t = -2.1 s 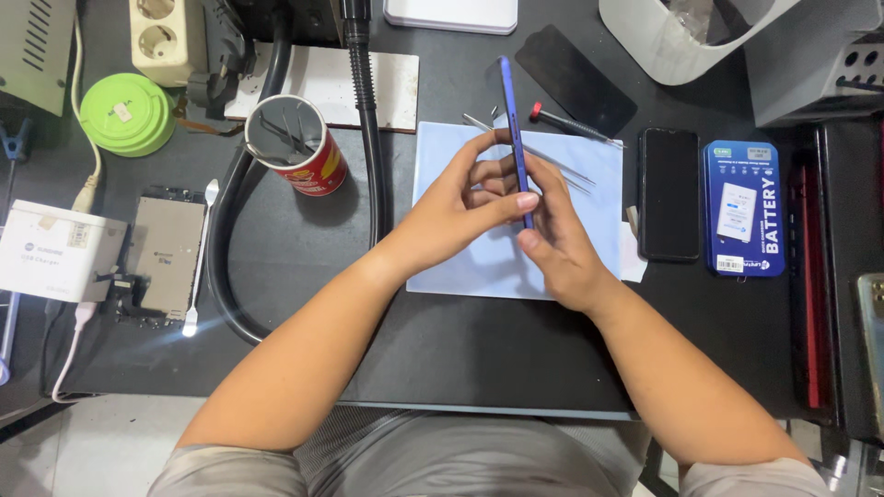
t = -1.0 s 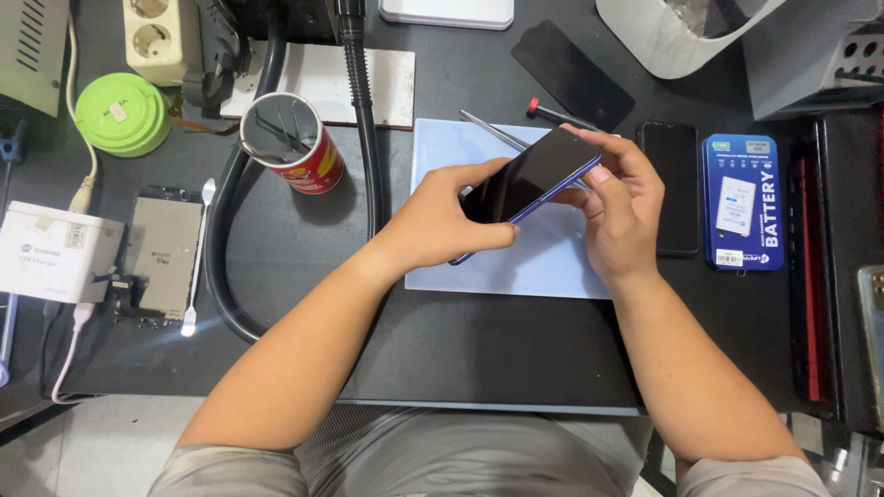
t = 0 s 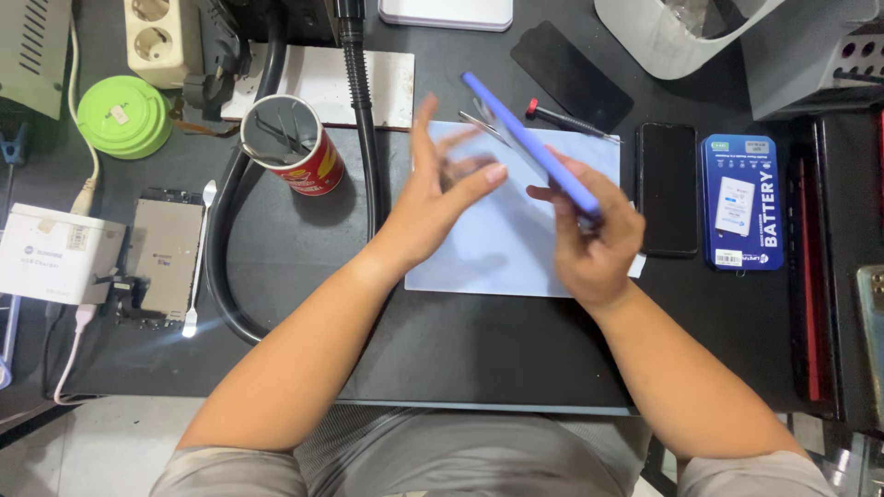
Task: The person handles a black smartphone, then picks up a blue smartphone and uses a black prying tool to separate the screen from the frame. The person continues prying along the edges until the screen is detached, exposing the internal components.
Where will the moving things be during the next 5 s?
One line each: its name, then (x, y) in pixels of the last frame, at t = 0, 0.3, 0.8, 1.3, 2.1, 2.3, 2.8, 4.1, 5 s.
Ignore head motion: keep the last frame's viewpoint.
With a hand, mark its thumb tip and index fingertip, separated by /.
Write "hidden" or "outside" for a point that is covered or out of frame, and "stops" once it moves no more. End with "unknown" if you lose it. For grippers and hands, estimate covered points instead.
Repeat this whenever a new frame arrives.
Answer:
blue smartphone: (532, 146) (467, 176) (465, 171) (459, 166) (433, 150) (432, 149) (432, 149) (449, 162) (448, 161)
thin black prying sheet: (572, 75) (572, 75) (572, 75) (671, 43) (597, 155) (595, 156) (594, 158) (604, 163) (616, 168)
left hand: (498, 171)/(436, 92) (465, 150)/(494, 138) (454, 127)/(499, 141) (439, 123)/(497, 130) (390, 108)/(461, 109) (386, 105)/(460, 105) (363, 103)/(458, 102) (407, 106)/(411, 70) (398, 109)/(405, 72)
right hand: (553, 197)/(562, 163) (490, 259)/(489, 199) (575, 108)/(615, 51) (628, 76)/(642, 57) (516, 212)/(520, 206) (510, 213)/(512, 210) (510, 211)/(513, 208) (515, 210)/(521, 211) (519, 208)/(523, 216)

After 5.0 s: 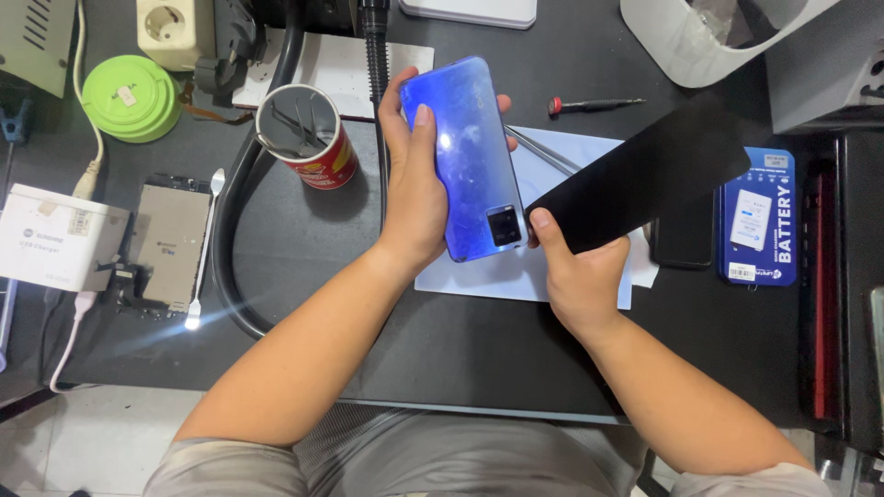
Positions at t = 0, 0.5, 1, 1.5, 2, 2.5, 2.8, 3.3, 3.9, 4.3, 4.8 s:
blue smartphone: (466, 160) (466, 162) (466, 162) (467, 163) (464, 162) (468, 163) (470, 164) (488, 176) (496, 183) stops
thin black prying sheet: (638, 177) (644, 174) (639, 174) (642, 174) (641, 170) (640, 173) (647, 173) (659, 175) (662, 169) (664, 173) (655, 156)
left hand: (418, 104)/(425, 67) (421, 105)/(428, 69) (426, 107)/(428, 68) (421, 105)/(428, 66) (420, 105)/(427, 66) (425, 107)/(429, 70) (433, 108)/(434, 70) (454, 119)/(455, 80) (470, 127)/(471, 89) (477, 131)/(474, 88) (471, 129)/(467, 86)
right hand: (535, 212)/(538, 221) (538, 210)/(540, 217) (529, 213)/(539, 218) (534, 212)/(540, 221) (532, 215)/(547, 222) (533, 213)/(541, 218) (536, 211)/(542, 216) (547, 206)/(553, 213) (551, 197)/(563, 200) stops

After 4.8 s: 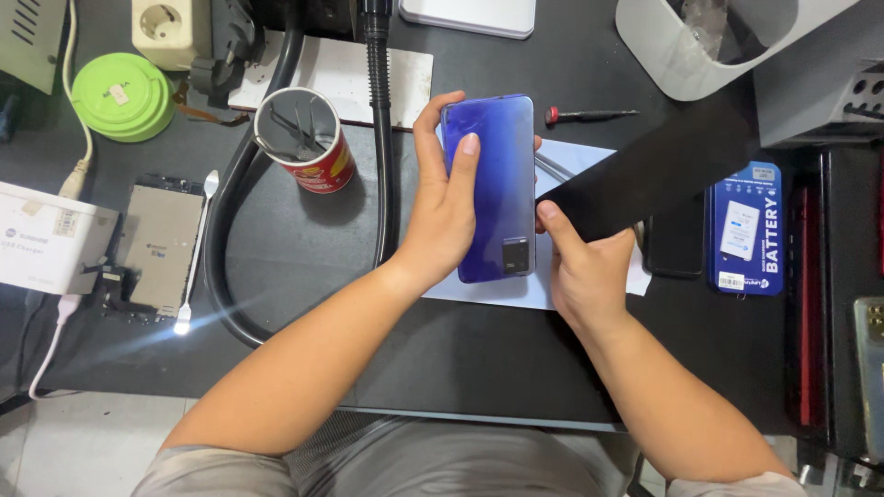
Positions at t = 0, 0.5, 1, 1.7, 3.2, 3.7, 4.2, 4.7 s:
blue smartphone: (490, 189) (493, 191) (483, 184) (492, 189) (509, 202) (508, 202) (522, 213) (527, 223)
thin black prying sheet: (649, 167) (652, 170) (627, 163) (645, 167) (670, 169) (661, 165) (689, 166) (698, 161)
left hand: (470, 137)/(466, 94) (474, 137)/(470, 94) (463, 126)/(456, 87) (476, 135)/(465, 93) (502, 154)/(496, 110) (503, 152)/(489, 104) (519, 168)/(509, 123) (529, 178)/(522, 127)
right hand: (542, 207)/(556, 202) (544, 206)/(559, 201) (533, 211)/(549, 202) (544, 206)/(564, 196) (557, 195)/(572, 189) (559, 199)/(572, 189) (574, 188)/(585, 182) (587, 181)/(584, 183)

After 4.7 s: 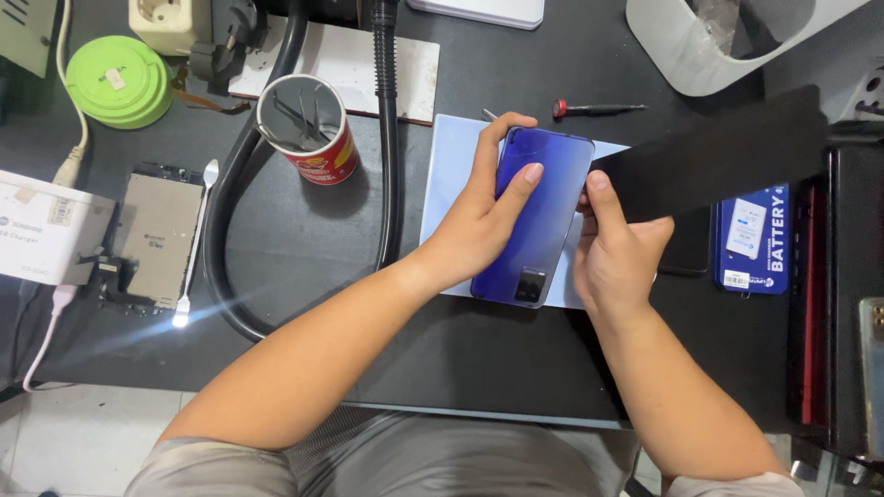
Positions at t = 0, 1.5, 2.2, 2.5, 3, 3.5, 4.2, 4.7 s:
thin black prying sheet: (709, 157) (702, 150) (724, 139) (742, 144) (704, 138) (744, 155) (748, 152) (708, 128)
left hand: (537, 172)/(530, 121) (525, 166)/(518, 118) (538, 178)/(536, 127) (542, 180)/(539, 129) (547, 185)/(543, 131) stops
right hand: (594, 177)/(592, 179) (587, 178)/(594, 170) (599, 169)/(604, 167) (597, 172)/(608, 177) (609, 172)/(604, 182) (601, 177)/(617, 171) (606, 179)/(624, 176) (606, 176)/(608, 178)

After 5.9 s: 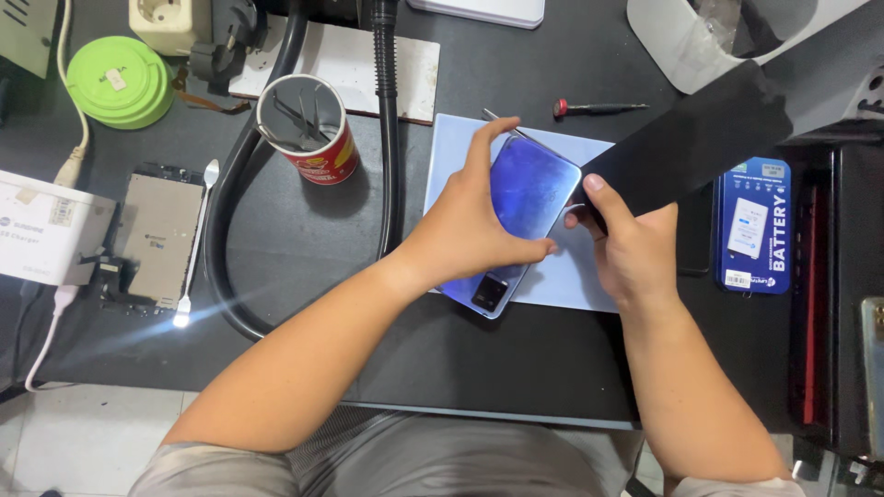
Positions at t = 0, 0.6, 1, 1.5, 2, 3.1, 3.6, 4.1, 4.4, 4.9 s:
blue smartphone: (514, 226) (511, 230) (511, 232) (511, 225) (499, 210) (484, 214) (485, 218) (483, 221) (483, 221) (492, 223)
thin black prying sheet: (688, 142) (677, 105) (666, 114) (664, 148) (643, 154) (617, 141) (626, 133) (614, 126) stops
left hand: (547, 251)/(514, 126) (544, 252)/(525, 137) (542, 252)/(523, 141) (550, 239)/(519, 133) (531, 227)/(503, 126) (511, 219)/(487, 147) (513, 231)/(490, 143) (510, 235)/(494, 151) (512, 240)/(497, 153) (534, 229)/(503, 150)
right hand: (590, 179)/(593, 174) (587, 173)/(586, 178) (584, 173)/(583, 176) (582, 185)/(578, 179) (575, 178)/(566, 177) (554, 181)/(545, 179) (553, 182)/(543, 183) (550, 186)/(545, 184) (548, 184)/(543, 182) (564, 175)/(553, 174)

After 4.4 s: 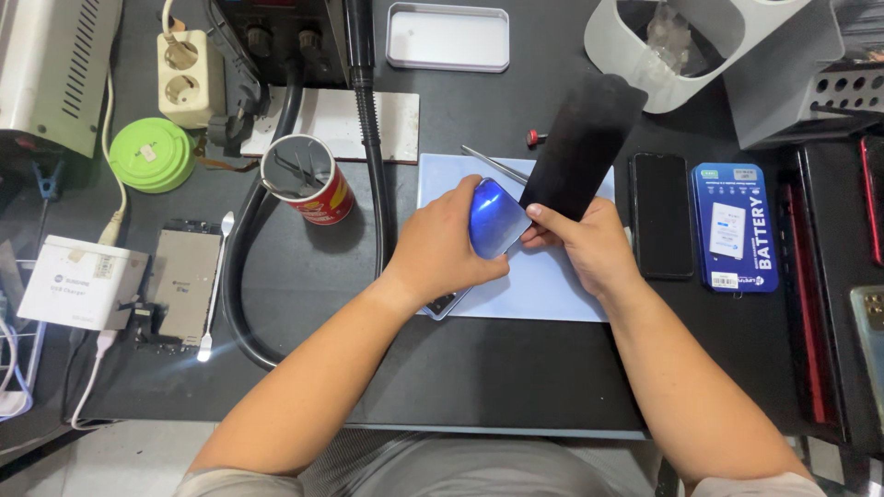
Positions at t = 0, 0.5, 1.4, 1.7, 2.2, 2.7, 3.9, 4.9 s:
blue smartphone: (474, 246) (481, 247) (482, 249) (482, 251) (492, 262) (487, 250) (463, 213) (453, 205)
thin black prying sheet: (584, 148) (583, 148) (576, 146) (576, 145) (575, 143) (578, 147) (567, 173) (552, 194)
left hand: (502, 260)/(480, 183) (519, 249)/(484, 180) (513, 257)/(487, 191) (514, 256)/(488, 187) (522, 277)/(507, 214) (526, 255)/(495, 188) (501, 187)/(434, 152) (493, 180)/(426, 144)
right hand: (533, 207)/(529, 205) (544, 196)/(536, 197) (539, 211)/(543, 219) (537, 212)/(543, 218) (539, 210)/(541, 218) (554, 199)/(554, 206) (504, 229)/(505, 232) (488, 256)/(496, 259)

